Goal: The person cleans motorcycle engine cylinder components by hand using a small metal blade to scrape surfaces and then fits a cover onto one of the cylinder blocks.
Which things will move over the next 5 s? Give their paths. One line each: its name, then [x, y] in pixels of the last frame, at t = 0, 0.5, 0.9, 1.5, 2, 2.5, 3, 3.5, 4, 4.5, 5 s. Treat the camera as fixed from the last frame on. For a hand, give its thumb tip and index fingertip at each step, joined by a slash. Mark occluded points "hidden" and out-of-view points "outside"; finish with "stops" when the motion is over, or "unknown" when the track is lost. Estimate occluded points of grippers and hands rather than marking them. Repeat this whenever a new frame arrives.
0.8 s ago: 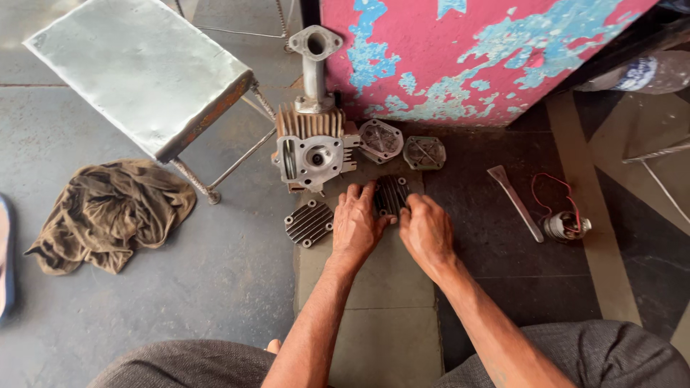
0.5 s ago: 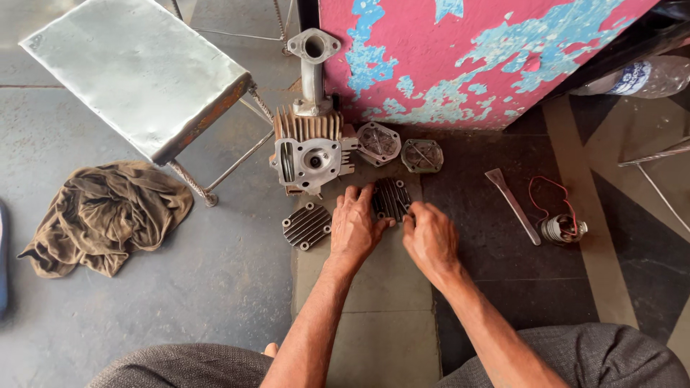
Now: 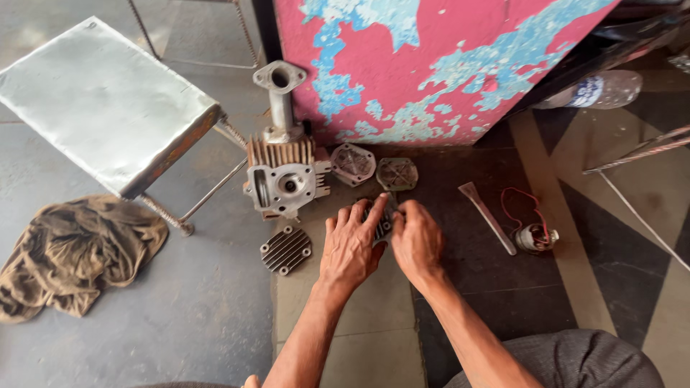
small flat metal blade: [392, 204] [389, 195] [386, 200] [400, 177] [371, 195] [362, 212] [365, 214] [387, 200] [365, 209] [370, 213] [396, 207]
left hand: [379, 247]/[381, 194] [382, 252]/[383, 197] [374, 243]/[375, 195] [367, 245]/[350, 201] [361, 244]/[349, 203] [361, 230]/[353, 203] [362, 232]/[354, 200] [364, 241]/[350, 200] [359, 231]/[353, 204] [363, 231]/[360, 208] [368, 249]/[351, 203]
right hand: [399, 219]/[400, 215] [397, 209]/[398, 210] [394, 210]/[395, 212] [398, 190]/[402, 193] [378, 211]/[381, 210] [369, 222]/[372, 220] [372, 223]/[374, 219] [387, 214]/[389, 214] [370, 221]/[372, 219] [375, 222]/[378, 217] [398, 220]/[399, 220]

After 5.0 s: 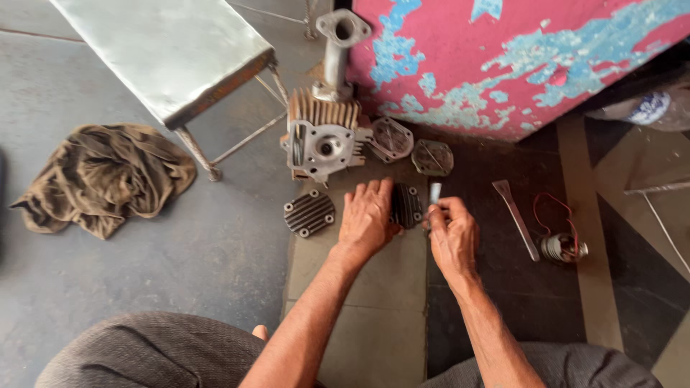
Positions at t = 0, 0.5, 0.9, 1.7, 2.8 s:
small flat metal blade: [434, 194] [420, 225] [416, 228] hidden hidden
right hand: [434, 207]/[434, 208] [416, 226]/[417, 224] [413, 232]/[416, 224] [410, 228]/[413, 232] [405, 204]/[409, 204]

